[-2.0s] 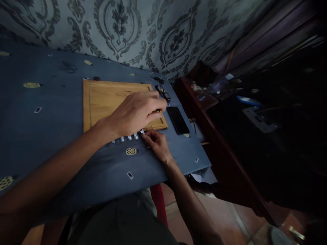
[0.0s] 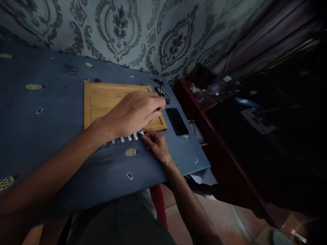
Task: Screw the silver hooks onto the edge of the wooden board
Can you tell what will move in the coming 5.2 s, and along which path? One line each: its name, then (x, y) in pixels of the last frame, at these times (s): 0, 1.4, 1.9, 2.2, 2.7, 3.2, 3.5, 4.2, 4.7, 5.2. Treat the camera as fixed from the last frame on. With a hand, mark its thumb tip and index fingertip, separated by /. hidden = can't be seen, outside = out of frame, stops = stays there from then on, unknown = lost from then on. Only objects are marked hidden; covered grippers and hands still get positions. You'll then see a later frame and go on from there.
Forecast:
left hand: (158, 111)/(157, 116) (136, 138)/(130, 133) (135, 137)/(129, 133) (135, 137)/(130, 133) (131, 122)/(125, 125) (123, 112)/(129, 113) (137, 89)/(149, 84) (158, 101)/(168, 104) (159, 105)/(167, 108) (160, 105)/(168, 108)

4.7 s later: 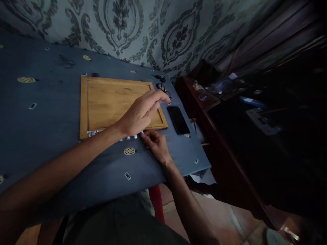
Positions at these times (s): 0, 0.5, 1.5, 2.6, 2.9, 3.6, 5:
left hand: (160, 102)/(169, 106) (161, 102)/(170, 105) (161, 103)/(169, 107) (158, 110)/(155, 107) (153, 108)/(154, 105) (154, 115)/(153, 124) (152, 113)/(151, 114)

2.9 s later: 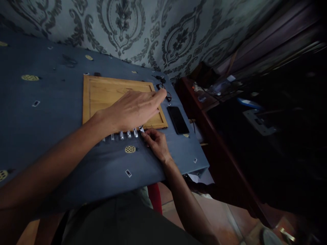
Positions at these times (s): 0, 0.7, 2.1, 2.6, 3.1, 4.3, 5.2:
yellow-handled screwdriver: (143, 125) hidden hidden hidden (149, 115) hidden hidden
left hand: (154, 107)/(155, 104) (155, 114)/(154, 122) (153, 111)/(152, 113) (152, 111)/(149, 117) (145, 105)/(145, 110) (141, 110)/(145, 116) (150, 111)/(146, 117)

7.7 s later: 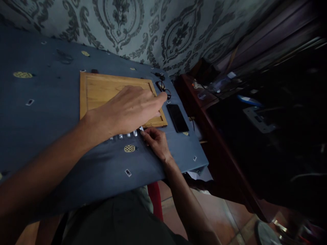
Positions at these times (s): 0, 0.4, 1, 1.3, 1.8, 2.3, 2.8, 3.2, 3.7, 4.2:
left hand: (155, 110)/(151, 108) (159, 110)/(157, 114) (171, 93)/(167, 107) (171, 106)/(178, 109) (173, 108)/(181, 112) (167, 90)/(175, 92) (163, 92)/(170, 95) (164, 97)/(170, 98) (167, 100)/(175, 101) (182, 85)/(172, 101)

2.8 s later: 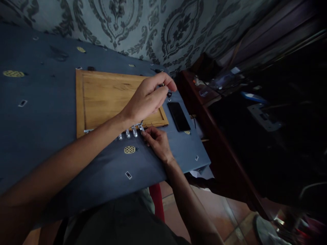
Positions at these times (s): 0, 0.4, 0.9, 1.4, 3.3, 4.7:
yellow-handled screwdriver: (143, 121) hidden hidden hidden (154, 117) (153, 104)
left hand: (164, 91)/(172, 93) (166, 96)/(172, 97) (169, 99)/(177, 100) (186, 82)/(174, 100) (155, 115)/(160, 116) (148, 106)/(149, 108)

